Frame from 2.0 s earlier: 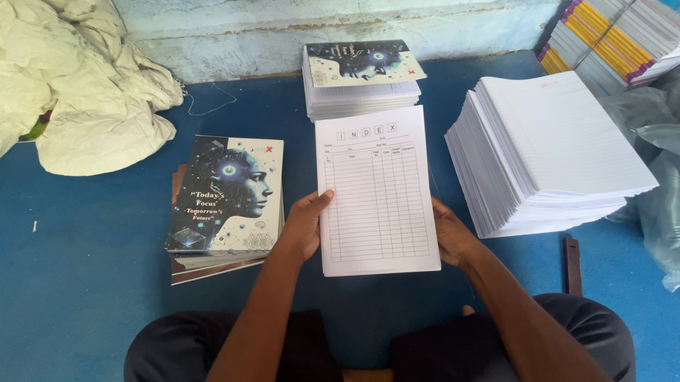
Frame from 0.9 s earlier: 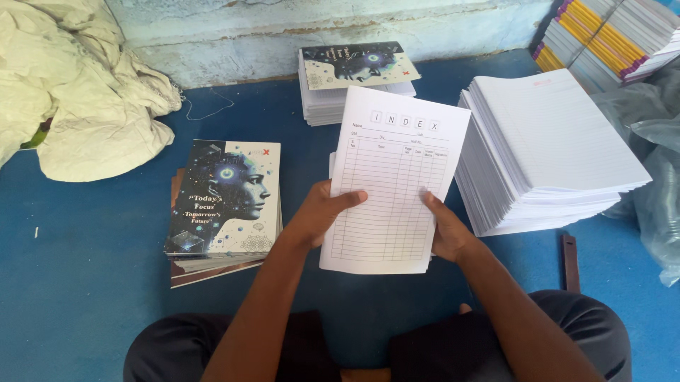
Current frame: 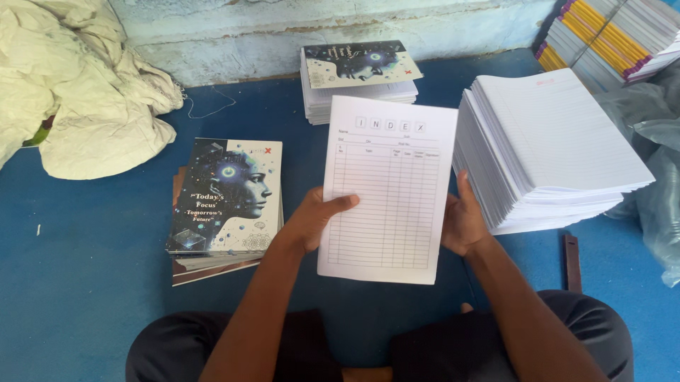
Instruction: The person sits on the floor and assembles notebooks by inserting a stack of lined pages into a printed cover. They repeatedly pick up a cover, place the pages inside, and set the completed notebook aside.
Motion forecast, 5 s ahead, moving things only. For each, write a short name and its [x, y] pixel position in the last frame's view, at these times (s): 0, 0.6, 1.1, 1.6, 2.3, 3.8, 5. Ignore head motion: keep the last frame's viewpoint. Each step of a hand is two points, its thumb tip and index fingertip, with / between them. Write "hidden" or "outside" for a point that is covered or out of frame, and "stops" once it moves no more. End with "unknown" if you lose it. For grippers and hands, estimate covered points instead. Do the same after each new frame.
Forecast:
page bundle with index sheet: [386, 190] [372, 200] [386, 196] [385, 204] [385, 206] [302, 199] [301, 192]
printed notebook cover with face: [226, 195] [226, 195] [227, 194] [229, 195] [235, 202] [233, 196] [283, 198]
left hand: [357, 199]/[361, 194] [343, 204]/[345, 202] [272, 232]/[259, 207] [252, 252]/[250, 228] [260, 230]/[257, 232] [222, 222]/[192, 221] [233, 213]/[241, 200]
right hand: [457, 175]/[416, 185] [404, 214]/[401, 196] [415, 208]/[410, 193] [414, 216]/[412, 200] [411, 217]/[410, 201] [321, 205]/[320, 191] [335, 206]/[330, 182]

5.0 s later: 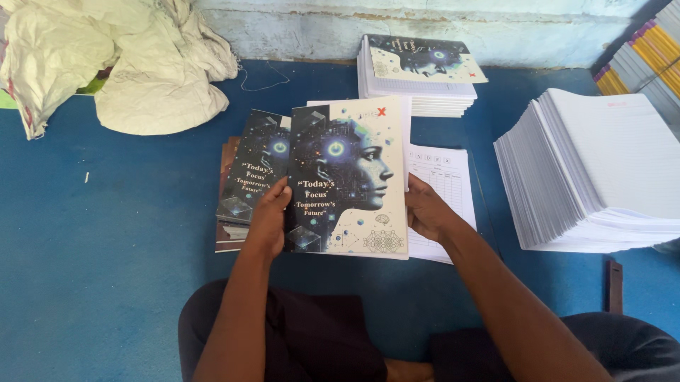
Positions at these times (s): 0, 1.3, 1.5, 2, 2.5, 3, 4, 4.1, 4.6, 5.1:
printed notebook cover with face: [347, 178] [359, 181] [360, 180] [362, 179] [357, 180] [364, 191] [440, 70] [445, 59] [433, 43] [423, 55]
left hand: [287, 188]/[294, 177] [303, 190]/[309, 179] [313, 193]/[312, 177] [319, 195]/[316, 176] [315, 194]/[309, 176] [322, 199]/[321, 180] [322, 186]/[325, 196] [323, 187]/[326, 197] [342, 200]/[344, 201] [345, 203]/[345, 205]
right hand: [389, 195]/[384, 171] [396, 196]/[390, 181] [397, 195]/[391, 182] [397, 198]/[393, 180] [405, 177]/[395, 180] [401, 200]/[395, 192] [458, 98]/[455, 91] [459, 83]/[456, 78] [435, 61]/[432, 60] [418, 71]/[420, 72]

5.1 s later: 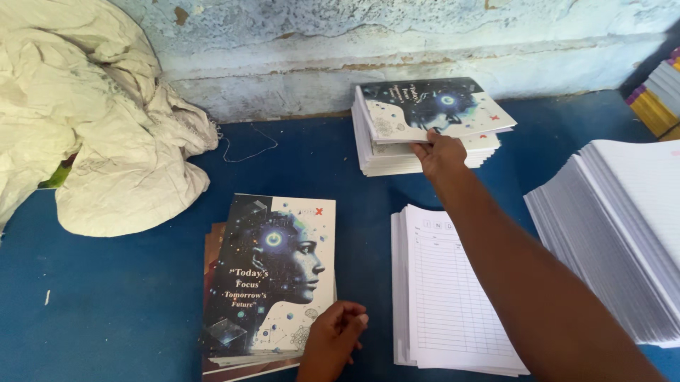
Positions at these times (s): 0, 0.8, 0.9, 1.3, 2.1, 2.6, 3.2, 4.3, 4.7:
printed notebook cover with face: [274, 272] [274, 272] [274, 272] [277, 269] [272, 280] [284, 287] stops
folded index sheet: [465, 286] [465, 286] [465, 286] [465, 286] [465, 286] [465, 286] [461, 278] [503, 282] [507, 292]
left hand: [365, 318]/[364, 314] [363, 317]/[363, 314] [355, 312]/[357, 312] [334, 301]/[327, 286] [344, 315]/[332, 293] [383, 339]/[376, 326] [385, 351]/[382, 336] [511, 320]/[473, 282] [516, 291]/[488, 274]
right hand: [431, 132]/[432, 130] [425, 139]/[438, 169] [431, 131]/[443, 170] [445, 136]/[449, 184] [481, 290]/[485, 309] [493, 326]/[515, 314] [512, 323]/[527, 310] [516, 302]/[524, 311] [511, 305]/[518, 315]

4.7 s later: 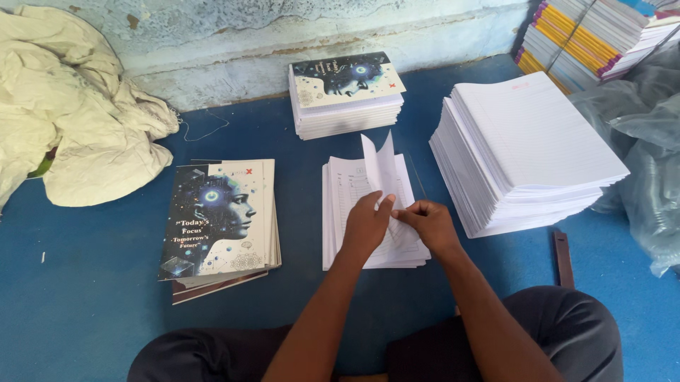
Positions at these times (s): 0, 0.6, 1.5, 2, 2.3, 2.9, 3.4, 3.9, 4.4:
folded index sheet: [382, 196] [358, 200] [335, 215] [346, 213] stops
bundle of lined pages: [538, 129] [538, 129] [538, 129] [538, 129] [538, 129] [541, 129] [538, 134] [494, 154] [463, 169]
left hand: [391, 196]/[380, 193] [304, 212]/[300, 194] [260, 240]/[259, 228] [261, 240]/[261, 227] [266, 238]/[265, 226] [273, 239]/[271, 226] [305, 232]/[305, 220] [410, 182]/[428, 191] [424, 183]/[444, 182]
right hand: [396, 212]/[403, 220] [411, 204]/[415, 211] [418, 220]/[434, 211] [408, 211]/[419, 201] [425, 181]/[433, 169] [489, 155]/[508, 137] [492, 161]/[503, 148] [446, 177]/[462, 166] [436, 189]/[433, 179]

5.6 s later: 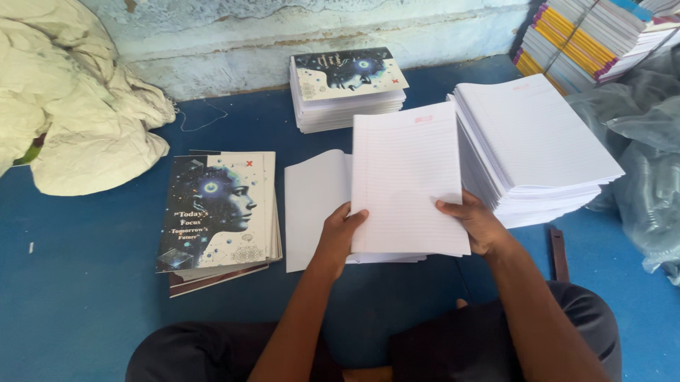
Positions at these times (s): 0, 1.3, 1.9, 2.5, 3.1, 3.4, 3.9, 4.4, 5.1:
folded index sheet: [342, 208] [329, 206] [364, 200] [386, 197] [372, 199] [370, 200] [370, 201] [370, 198] [365, 201]
bundle of lined pages: [408, 181] [398, 198] [398, 200] hidden hidden hidden hidden hidden hidden
left hand: [365, 214]/[367, 207] [327, 251]/[318, 235] [341, 238]/[335, 215] [332, 211]/[328, 207] [321, 212]/[336, 210] [320, 210]/[336, 207] [319, 210]/[335, 207] [323, 207]/[338, 208] [338, 215]/[343, 212]
right hand: [436, 203]/[440, 191] [423, 215]/[430, 203] [419, 217]/[426, 205] [417, 211]/[414, 202] [407, 212]/[400, 201] [406, 212]/[398, 201] [405, 213]/[399, 201] [406, 214]/[399, 203] [401, 220]/[391, 207]

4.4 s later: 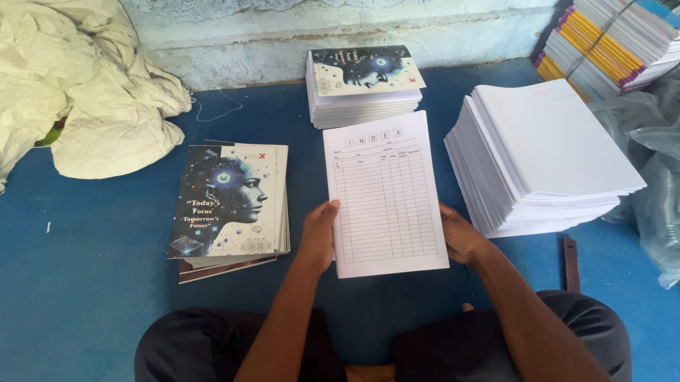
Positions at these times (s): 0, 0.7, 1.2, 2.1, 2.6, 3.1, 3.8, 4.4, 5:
folded index sheet: [385, 194] [380, 198] [386, 191] [403, 201] [377, 206] [389, 201] [390, 201] [390, 202] [368, 201]
left hand: [335, 202]/[350, 204] [350, 211]/[355, 208] [356, 200]/[362, 194] [368, 207]/[374, 200] [345, 213]/[350, 209] [309, 216]/[307, 216] [249, 258]/[253, 234] [269, 244]/[267, 238] [250, 221]/[248, 223]
right hand: [418, 213]/[411, 202] [413, 219]/[403, 206] [430, 191]/[407, 195] [451, 186]/[423, 194] [407, 222]/[404, 211] [417, 215]/[413, 202] [417, 216]/[413, 205] [416, 218]/[413, 205] [395, 217]/[394, 204]

